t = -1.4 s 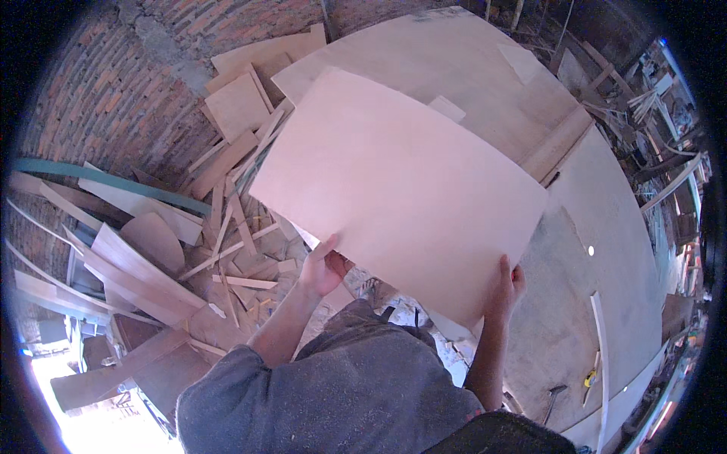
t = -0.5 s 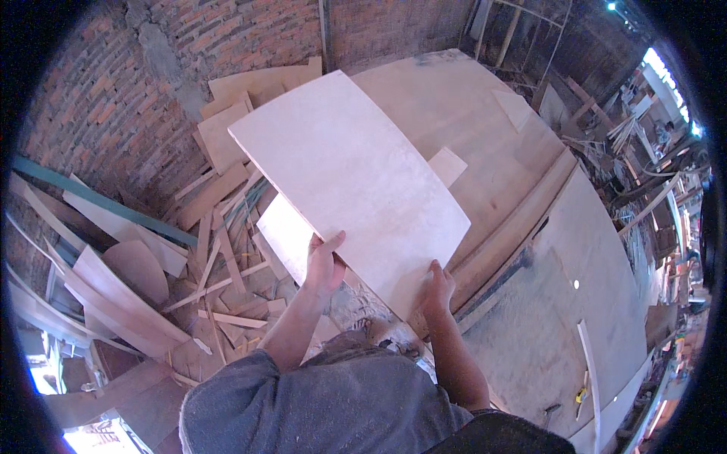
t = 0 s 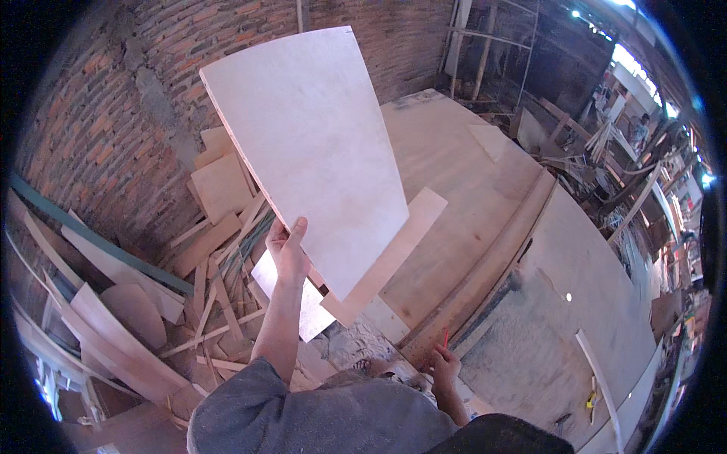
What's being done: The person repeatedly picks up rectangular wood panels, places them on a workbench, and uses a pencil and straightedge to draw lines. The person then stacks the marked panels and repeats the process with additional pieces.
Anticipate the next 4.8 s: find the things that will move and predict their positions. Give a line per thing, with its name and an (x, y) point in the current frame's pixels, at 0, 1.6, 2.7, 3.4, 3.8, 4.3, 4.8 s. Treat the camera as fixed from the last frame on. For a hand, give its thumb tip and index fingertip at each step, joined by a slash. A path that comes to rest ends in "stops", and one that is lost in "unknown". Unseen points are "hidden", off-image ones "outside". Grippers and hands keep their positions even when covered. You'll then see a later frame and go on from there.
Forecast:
rectangular plywood panel: (316, 153) (390, 226) (454, 306) hidden hidden hidden hidden
red pencil: (445, 338) (472, 401) outside outside outside outside hidden
left hand: (305, 219)/(298, 208) (338, 201)/(336, 200) (449, 451)/(452, 449) outside outside outside outside
right hand: (433, 353)/(434, 346) (456, 409)/(457, 404) outside outside outside outside unknown

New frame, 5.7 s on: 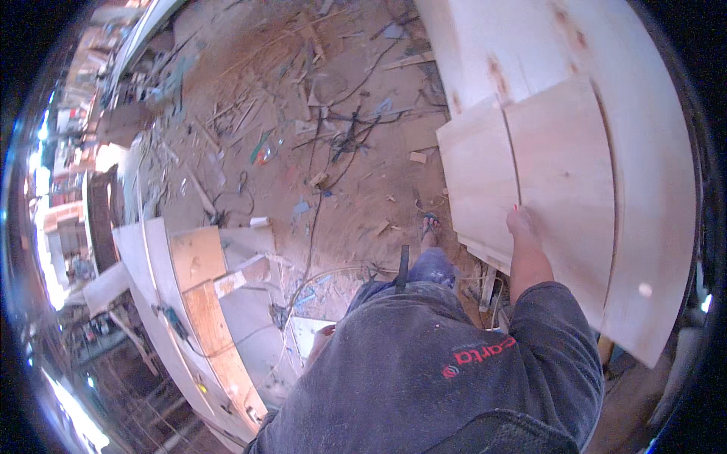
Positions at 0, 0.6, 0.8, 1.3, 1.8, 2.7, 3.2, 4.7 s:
square plywood panel: (477, 176) (472, 184) (464, 183) (411, 181) (327, 250) (276, 389) (309, 427) (262, 384)
red pencil: (517, 208) (493, 196) (473, 193) (417, 166) (347, 271) hidden hidden hidden
left hand: (337, 325)/(337, 321) (352, 328)/(350, 325) (352, 335)/(349, 333) (375, 313)/(347, 295) (321, 326)/(299, 320) (281, 424)/(285, 430) outside (244, 417)/(247, 416)
right hand: (514, 209)/(518, 216) (483, 205)/(497, 200) (467, 200)/(473, 197) (408, 183)/(418, 179) (297, 248)/(307, 247) (325, 251)/(334, 247) (257, 353)/(262, 345) (232, 371)/(241, 359)

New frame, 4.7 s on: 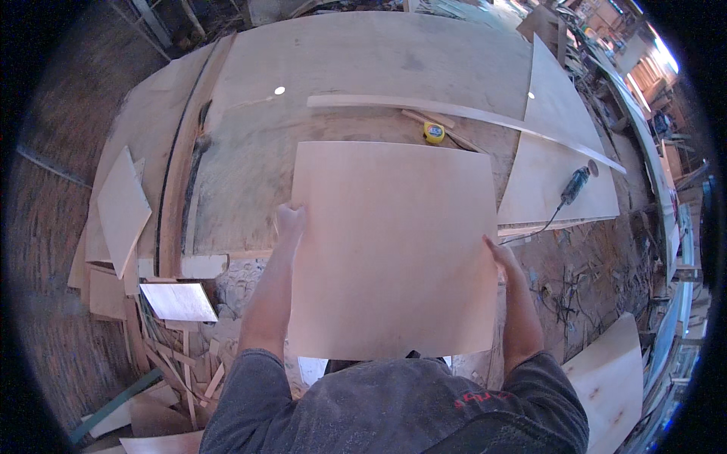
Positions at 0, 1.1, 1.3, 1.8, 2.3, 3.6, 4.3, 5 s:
square plywood panel: (394, 250) (352, 218) (353, 221) (362, 214) (346, 207) stops
long pale wooden straightedge: (488, 116) (488, 116) (488, 116) (455, 86) (398, 115) (394, 107) (388, 108) (384, 108)
left hand: (307, 205)/(303, 209) (247, 216)/(241, 224) (255, 219)/(244, 224) (262, 216)/(241, 218) (274, 165)/(250, 145) (270, 149)/(255, 145) (271, 147)/(256, 145) (275, 144)/(258, 138)
right hand: (483, 238)/(487, 248) (438, 173)/(456, 181) (459, 130)/(467, 119) (471, 99)/(468, 88) (431, 117)/(423, 107) (430, 112)/(427, 99) stops

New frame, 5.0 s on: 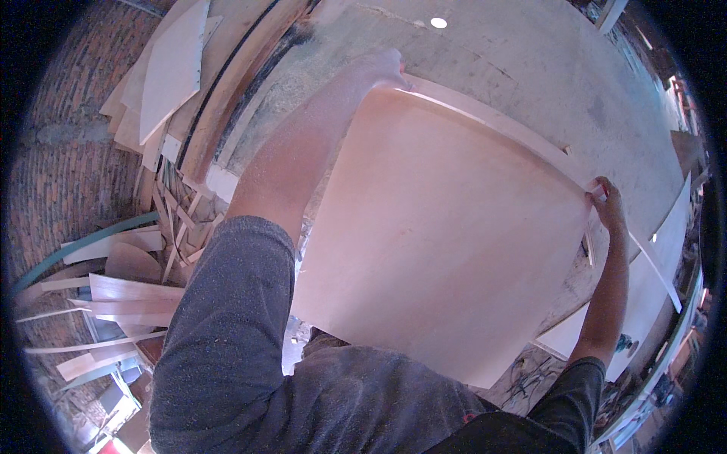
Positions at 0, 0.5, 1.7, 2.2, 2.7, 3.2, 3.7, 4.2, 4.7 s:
square plywood panel: (443, 230) (443, 230) (443, 230) (443, 230) (448, 216) (438, 226) (391, 186) (360, 166) (358, 158)
red pencil: (601, 191) (604, 192) (444, 119) (567, 127) (627, 174) (549, 296) (518, 293) (478, 266) (465, 253)
long pale wooden straightedge: (559, 160) (558, 159) (544, 149) (566, 152) (615, 178) (624, 207) stops
left hand: (414, 92)/(396, 66) (412, 89)/(401, 68) (410, 93)/(396, 76) (360, 150)/(335, 115) (313, 247)/(316, 252) (306, 252)/(308, 267) (245, 213)/(242, 224) (232, 188)/(217, 176) (258, 239)/(269, 208)
right hand: (590, 195)/(596, 180) (591, 195)/(599, 178) (431, 111)/(435, 99) (550, 154)/(562, 136) (609, 182)/(618, 170) (528, 303)/(542, 297) (500, 287)/(499, 286) (461, 251)/(466, 252) (435, 245)/(447, 256)

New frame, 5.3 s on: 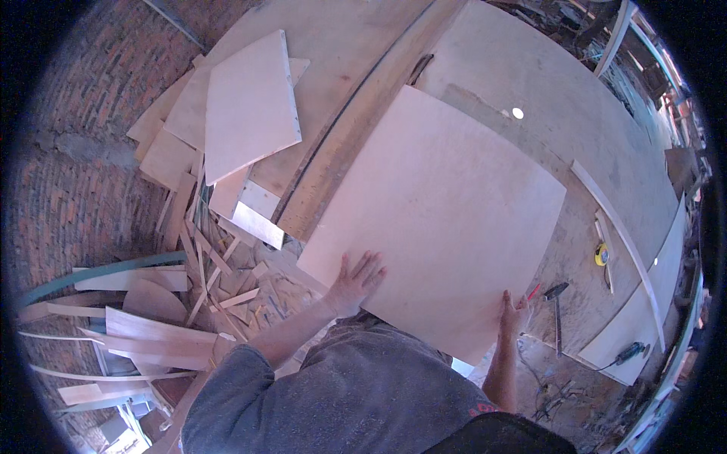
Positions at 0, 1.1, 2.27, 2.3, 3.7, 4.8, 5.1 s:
square plywood panel: (437, 218) (444, 208) (449, 202) (449, 202) (436, 219) (437, 237) (435, 242)
red pencil: (533, 293) (540, 282) (544, 272) (544, 271) (532, 295) hidden hidden
left hand: (364, 296)/(384, 269) (373, 283)/(394, 253) (379, 276)/(398, 244) (379, 276)/(398, 244) (373, 299)/(386, 275) (325, 308)/(326, 297) (339, 349)/(346, 324)
right hand: (506, 292)/(525, 297) (515, 280)/(532, 284) (519, 270)/(531, 274) (520, 268)/(531, 273) (506, 291)/(519, 295) (519, 324)/(511, 322) (520, 323)/(510, 322)

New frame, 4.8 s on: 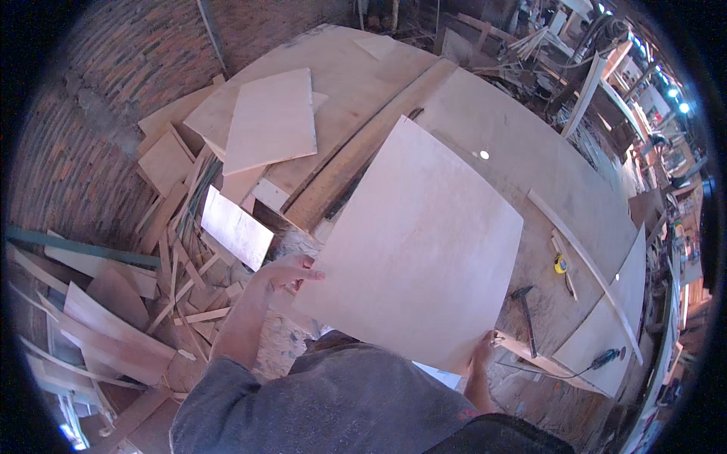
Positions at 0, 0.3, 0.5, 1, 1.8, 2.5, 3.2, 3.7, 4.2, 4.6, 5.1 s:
square plywood panel: (415, 247) (413, 245) (410, 246) (444, 237) (290, 226) (271, 171) (271, 131) (273, 123) stops
red pencil: hidden hidden hidden hidden (410, 278) (370, 182) (324, 238) (339, 337) (393, 424) (441, 429) (433, 448)
left hand: (324, 279)/(322, 277) (344, 296)/(347, 283) (353, 315)/(351, 288) (370, 357)/(387, 304) (190, 287)/(193, 287) (194, 221)/(196, 220) (210, 187)/(207, 178) (265, 274)/(267, 272) (358, 329)/(360, 326) (429, 356)/(434, 354) (510, 350)/(513, 349)
right hand: (491, 332)/(482, 336) (492, 331)/(481, 336) (491, 326)/(479, 336) (496, 326)/(483, 322) (392, 276)/(397, 287) (350, 188)/(360, 192) (304, 252)/(314, 233) (319, 337)/(332, 329) (385, 418)/(392, 415) (434, 423)/(441, 421) (430, 440)/(434, 440)

